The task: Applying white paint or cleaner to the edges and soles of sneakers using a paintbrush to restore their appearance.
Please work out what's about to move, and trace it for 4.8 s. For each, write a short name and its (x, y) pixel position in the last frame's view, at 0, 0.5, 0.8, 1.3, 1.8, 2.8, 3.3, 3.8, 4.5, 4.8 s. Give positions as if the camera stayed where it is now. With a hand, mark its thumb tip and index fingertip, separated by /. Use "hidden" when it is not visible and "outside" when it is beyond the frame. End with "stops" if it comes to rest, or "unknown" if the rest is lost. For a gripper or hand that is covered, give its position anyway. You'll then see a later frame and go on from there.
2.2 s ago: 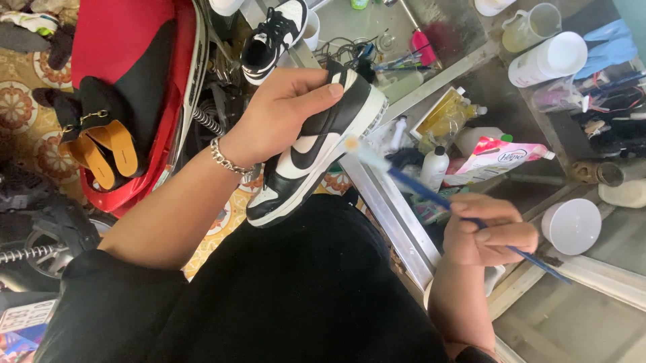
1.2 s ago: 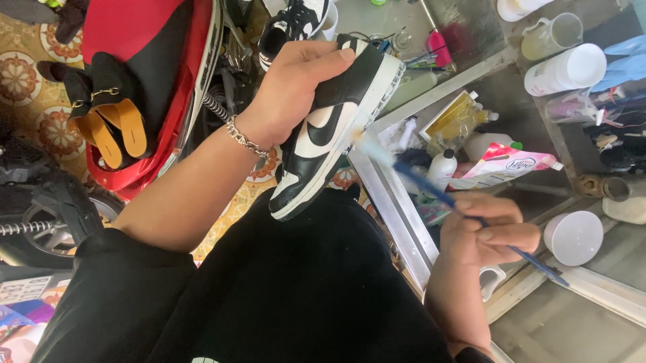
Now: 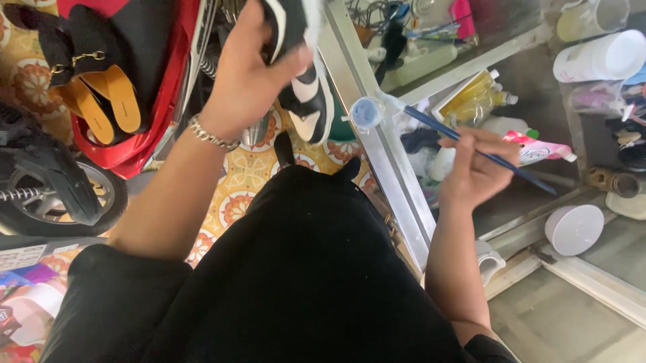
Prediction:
black and white sneaker: (303, 66) (247, 52) (260, 56) (363, 105) (409, 125) (418, 138) (405, 124) (388, 115) (365, 104) (360, 96)
blue-handled paintbrush: (467, 143) (389, 125) (440, 125) (481, 172) (502, 212) (501, 198) (504, 196) (489, 221) (482, 217) (480, 212)
left hand: (310, 51)/(294, 8) (255, 85)/(236, 89) (259, 65)/(240, 83) (364, 49)/(331, 81) (424, 68)/(364, 90) (437, 84)/(380, 109) (421, 66)/(363, 90) (401, 53)/(348, 84) (369, 34)/(322, 68) (358, 26)/(316, 64)
right hand: (469, 135)/(479, 148) (380, 122)/(382, 122) (444, 117)/(453, 122) (509, 179)/(519, 185) (528, 220)/(544, 223) (529, 207)/(542, 211) (532, 201)/(545, 207) (516, 228)/(530, 230) (511, 221)/(524, 221) (510, 212)/(518, 214)

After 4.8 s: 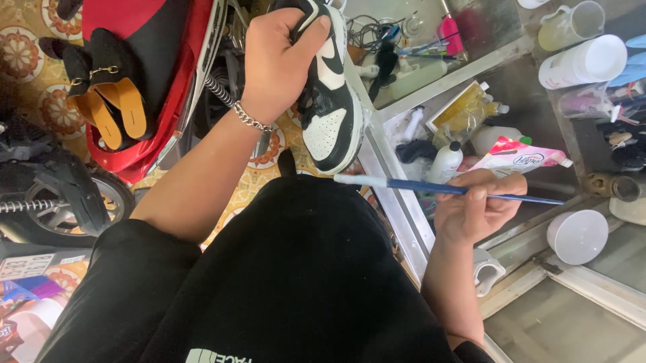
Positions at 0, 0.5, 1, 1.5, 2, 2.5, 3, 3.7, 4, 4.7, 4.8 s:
black and white sneaker: (329, 83) (317, 80) (247, 84) (263, 113) (307, 108) (325, 117) (327, 128) (346, 122) (427, 67) (415, 101) (413, 102)
blue-handled paintbrush: (449, 190) (443, 161) (383, 123) (411, 120) (450, 152) (472, 165) (472, 169) (491, 155) (545, 204) (533, 262) (534, 258)
left hand: (323, 19)/(286, 52) (307, 23)/(276, 57) (252, 105)/(232, 92) (247, 89)/(240, 95) (290, 70)/(272, 83) (306, 78)/(287, 92) (302, 87)/(291, 102) (324, 80)/(309, 87) (430, 48)/(405, 44) (429, 104)/(421, 97) (426, 108)/(418, 99)
right hand: (476, 186)/(486, 190) (473, 153)/(476, 162) (376, 116)/(377, 122) (414, 108)/(418, 117) (491, 148)/(485, 155) (511, 163)/(511, 176) (516, 168)/(517, 176) (531, 170)/(516, 177) (569, 232)/(556, 242) (549, 282)/(540, 287) (552, 277)/(543, 281)

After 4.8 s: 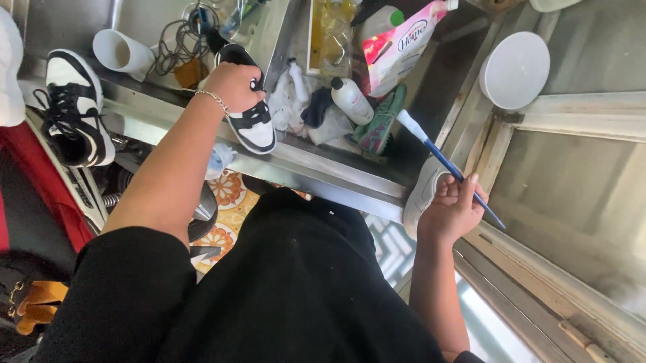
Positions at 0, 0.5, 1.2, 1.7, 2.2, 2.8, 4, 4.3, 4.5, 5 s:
blue-handled paintbrush: (450, 168) (446, 145) (455, 145) (437, 129) (487, 124) (533, 207) (217, 190) (212, 187) (214, 178) (249, 185)
all-white laceless sneaker: (424, 197) (424, 197) (424, 197) (424, 197) (424, 197) (433, 194) (100, 254) (119, 255) (111, 254) (111, 224)
left hand: (264, 94)/(251, 91) (260, 103)/(238, 90) (267, 98)/(251, 90) (251, 83)/(238, 78) (200, 113)/(207, 109) (426, 189)/(443, 180) (115, 269)/(97, 261) (136, 266)/(125, 258) (128, 263)/(122, 253) (111, 229)/(115, 214)
right hand: (475, 177)/(472, 185) (472, 152)/(467, 157) (478, 152)/(475, 160) (464, 134)/(457, 143) (514, 141)/(508, 151) (558, 245)/(548, 249) (204, 188)/(213, 191) (200, 183)/(206, 186) (207, 172)/(209, 176) (262, 176)/(273, 177)

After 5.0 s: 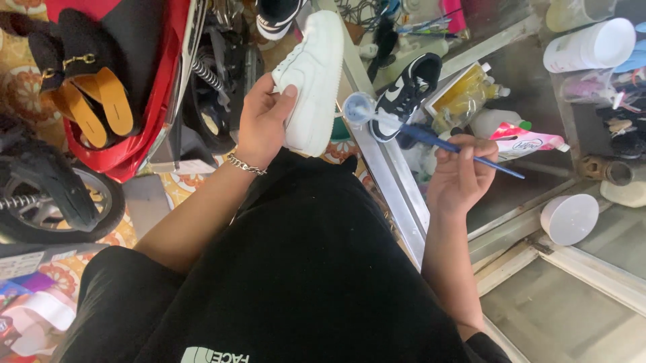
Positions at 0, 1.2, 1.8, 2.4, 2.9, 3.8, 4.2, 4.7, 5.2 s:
blue-handled paintbrush: (444, 145) (451, 171) (455, 153) (452, 169) (459, 152) (404, 127) (380, 124) (448, 144) (475, 162)
all-white laceless sneaker: (312, 85) (346, 96) (341, 99) (334, 98) (336, 100) (279, 104) (285, 112) (318, 92) (365, 114)
left hand: (288, 87)/(290, 79) (317, 101)/(325, 80) (309, 108)/(317, 91) (298, 106)/(308, 94) (297, 108)/(308, 89) (257, 105)/(258, 101) (266, 111)/(265, 106) (294, 91)/(295, 85) (329, 112)/(335, 103)
right hand: (471, 147)/(475, 154) (485, 169)/(495, 176) (491, 149)/(491, 158) (479, 160)/(484, 170) (494, 151)/(498, 160) (396, 116)/(398, 125) (373, 114)/(376, 120) (477, 142)/(479, 153) (509, 169)/(514, 178)

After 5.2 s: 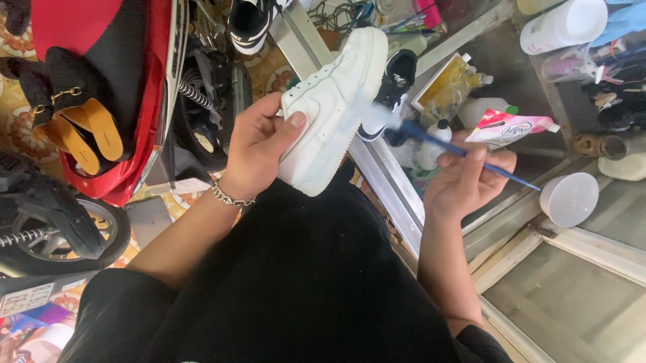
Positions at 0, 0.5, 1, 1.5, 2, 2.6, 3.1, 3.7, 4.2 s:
blue-handled paintbrush: (449, 147) (438, 167) (456, 142) (459, 157) (465, 167) (457, 148) (429, 128) (367, 115) (395, 115)
all-white laceless sneaker: (333, 111) (340, 111) (333, 113) (334, 120) (330, 127) (313, 125) (288, 116) (243, 90) (268, 91)
left hand: (297, 113)/(305, 104) (304, 120)/(313, 109) (291, 113)/(300, 101) (295, 125)/(296, 131) (291, 142)/(297, 137) (281, 141)/(279, 143) (251, 133)/(259, 126) (228, 107)/(225, 104) (242, 106)/(240, 103)
right hand: (483, 150)/(489, 159) (477, 163)/(484, 172) (499, 148)/(502, 156) (489, 160)/(496, 167) (488, 174)/(506, 176) (478, 155)/(492, 160) (452, 128)/(466, 135) (360, 109)/(362, 114) (396, 104)/(401, 111)

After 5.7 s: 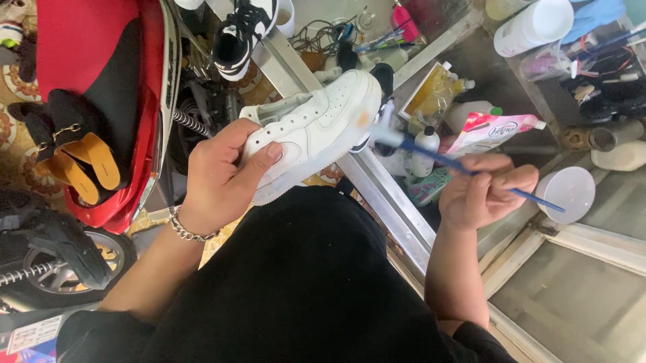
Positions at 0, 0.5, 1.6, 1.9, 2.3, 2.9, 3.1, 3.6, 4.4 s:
blue-handled paintbrush: (461, 167) (461, 168) (459, 141) (457, 129) (371, 132) (363, 122) (388, 124) (392, 156) (413, 152)
all-white laceless sneaker: (313, 133) (317, 136) (307, 141) (297, 132) (229, 113) (243, 141) (251, 136) (274, 130) (284, 138)
left hand: (275, 148)/(259, 154) (277, 154)/(262, 159) (258, 145)/(254, 155) (251, 140)/(250, 146) (235, 140)/(213, 117) (240, 149)/(225, 137) (240, 136)/(228, 123) (265, 124)/(265, 104) (278, 128)/(264, 104)
right hand: (487, 172)/(499, 185) (492, 169)/(501, 173) (499, 136)/(497, 146) (494, 128)/(493, 137) (366, 124)/(371, 130) (360, 113)/(369, 119) (403, 115)/(406, 123) (410, 153)/(421, 158) (437, 149)/(452, 155)

